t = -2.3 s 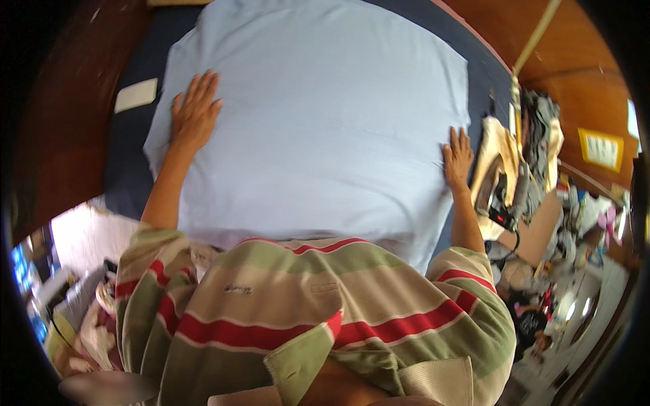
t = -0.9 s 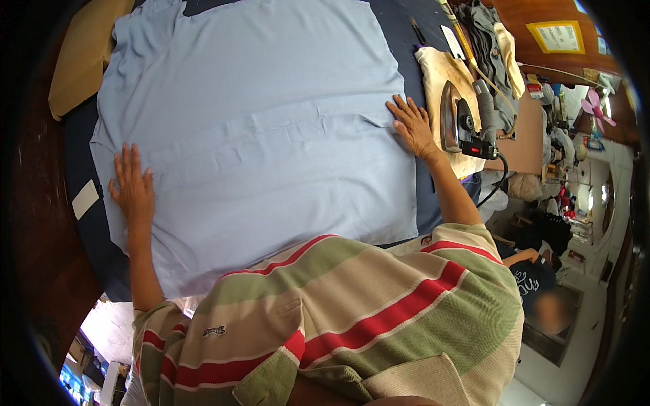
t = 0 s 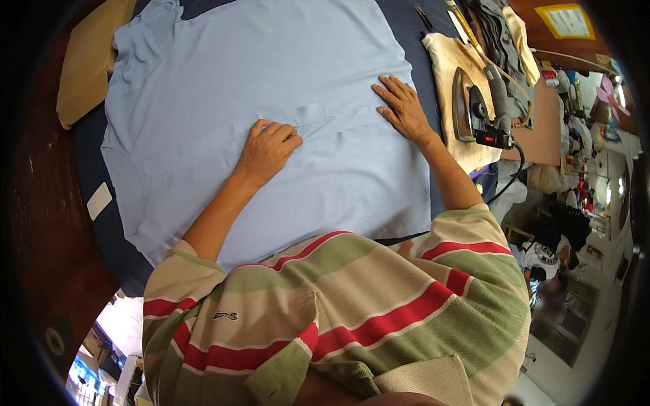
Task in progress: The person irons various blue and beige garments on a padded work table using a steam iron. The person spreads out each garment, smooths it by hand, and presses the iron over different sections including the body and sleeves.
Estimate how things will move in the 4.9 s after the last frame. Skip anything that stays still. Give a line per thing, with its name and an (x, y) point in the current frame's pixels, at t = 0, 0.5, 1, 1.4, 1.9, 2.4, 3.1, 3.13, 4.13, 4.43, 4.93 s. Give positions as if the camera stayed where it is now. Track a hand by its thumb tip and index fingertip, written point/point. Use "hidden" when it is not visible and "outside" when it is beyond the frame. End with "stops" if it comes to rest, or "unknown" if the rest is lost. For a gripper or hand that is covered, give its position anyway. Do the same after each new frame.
black and silver steam iron: (479, 110) (479, 110) (479, 110) (483, 107) (381, 91) (132, 201) (126, 205) (126, 205) (187, 190) (186, 189) (196, 211)
left hand: (292, 144)/(296, 141) (177, 171)/(165, 155) (176, 170)/(158, 154) (143, 206)/(125, 204) (130, 220)/(128, 222) (131, 221)/(130, 223) (128, 222)/(124, 224) (129, 222)/(124, 224) (159, 168)/(147, 150) (159, 169)/(147, 150) (164, 170)/(147, 150)
right hand: (381, 106)/(375, 86) (384, 109)/(379, 85) (414, 94)/(415, 73) (494, 83)/(505, 78) (408, 58)/(414, 33) (118, 198)/(122, 159) (109, 214)/(108, 178) (110, 214)/(108, 177) (181, 167)/(200, 129) (176, 164)/(196, 129) (200, 197)/(210, 159)

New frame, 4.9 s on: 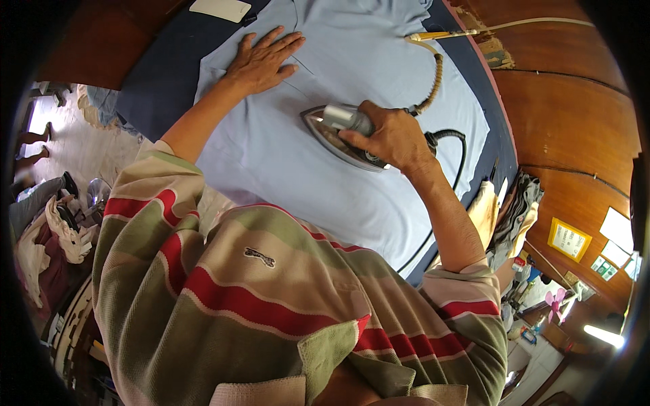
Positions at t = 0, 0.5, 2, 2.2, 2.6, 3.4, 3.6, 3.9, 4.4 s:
black and silver steam iron: (348, 136) (350, 91) (312, 87) (314, 79) (306, 78) (365, 57) (399, 107) (426, 153) (424, 167)
left hand: (290, 66)/(299, 39) (272, 81)/(273, 49) (232, 77)/(236, 64) (232, 77)/(237, 63) (211, 65)/(208, 45) (209, 59)/(196, 37) (276, 57)/(279, 28) (302, 63)/(314, 40) (294, 59)/(310, 38)
right hand: (345, 128)/(366, 116) (339, 66)/(364, 63) (300, 71)/(325, 57) (306, 65)/(327, 50) (294, 60)/(315, 43) (356, 27)/(377, 26) (390, 79)/(409, 74) (426, 130)/(439, 135) (431, 149)/(440, 155)

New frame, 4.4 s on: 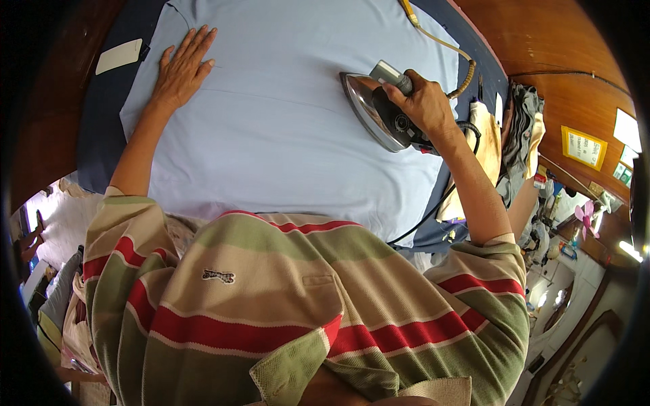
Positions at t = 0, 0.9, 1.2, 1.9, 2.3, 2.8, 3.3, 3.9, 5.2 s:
black and silver steam iron: (383, 110) (351, 109) (355, 80) (360, 112) (342, 99) (340, 98) (339, 113) (343, 92) (425, 128)
left hand: (208, 59)/(214, 32) (265, 92)/(268, 64) (228, 75)/(228, 45) (296, 99)/(309, 69) (258, 67)/(266, 34) (225, 62)/(229, 33) (278, 91)/(293, 63) (228, 77)/(233, 43) (217, 59)/(220, 29)
right hand: (385, 86)/(403, 89) (348, 93)/(366, 83) (346, 51)/(367, 50) (356, 101)/(374, 86) (335, 84)/(355, 72) (337, 82)/(358, 72) (339, 108)/(356, 88) (335, 66)/(357, 63) (432, 105)/(440, 98)

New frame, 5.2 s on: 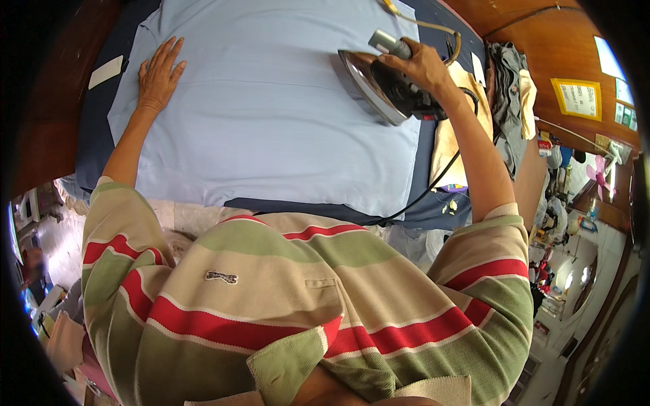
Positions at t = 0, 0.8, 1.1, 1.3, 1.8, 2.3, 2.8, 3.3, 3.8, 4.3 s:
black and silver steam iron: (385, 83) (390, 85) (401, 80) (420, 94) (404, 108) (398, 103) (429, 103) (474, 125) stops
right hand: (381, 55)/(395, 52) (385, 55)/(400, 61) (403, 46)/(414, 53) (427, 60)/(435, 68) (407, 94)/(421, 91) (400, 90)/(415, 86) (440, 82)/(453, 78) (488, 109)/(506, 106) (412, 37)/(413, 34) (398, 30)/(405, 18)

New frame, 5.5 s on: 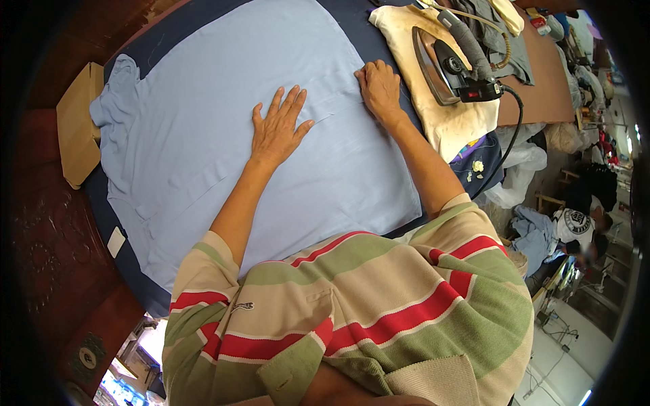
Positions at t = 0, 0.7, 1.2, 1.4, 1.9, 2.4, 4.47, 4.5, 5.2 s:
black and silver steam iron: (451, 67) (451, 67) (451, 67) (451, 67) (451, 67) (451, 67) (347, 111) (346, 110) (320, 115)
left hand: (309, 122)/(302, 93) (306, 126)/(300, 94) (174, 189)/(157, 177) unknown
right hand: (357, 72)/(365, 72) (336, 100)/(335, 73) (341, 101)/(337, 74) (342, 99)/(337, 73) (310, 102)/(304, 79) unknown

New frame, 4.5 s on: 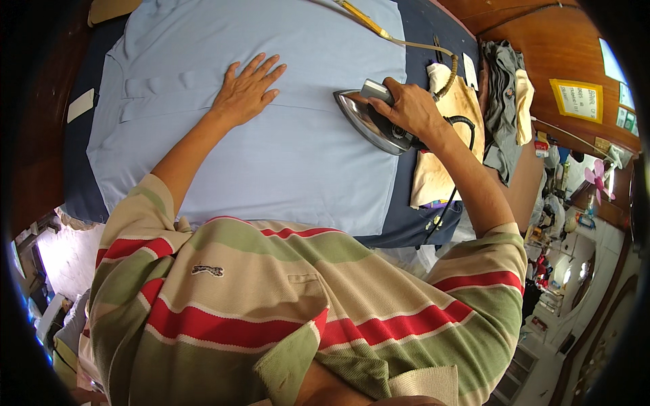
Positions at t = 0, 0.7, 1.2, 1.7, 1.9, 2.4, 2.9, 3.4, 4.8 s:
black and silver steam iron: (377, 119) (357, 108) (352, 108) (347, 100) (347, 96) (369, 104) (358, 128) (400, 151) (410, 126)
right hand: (372, 100)/(389, 94) (347, 95)/(367, 85) (343, 94)/(362, 83) (331, 76)/(353, 70) (330, 69)/(354, 64) (354, 77)/(380, 78) (355, 130)/(369, 111) (407, 123)/(422, 131) (420, 91)/(432, 100)

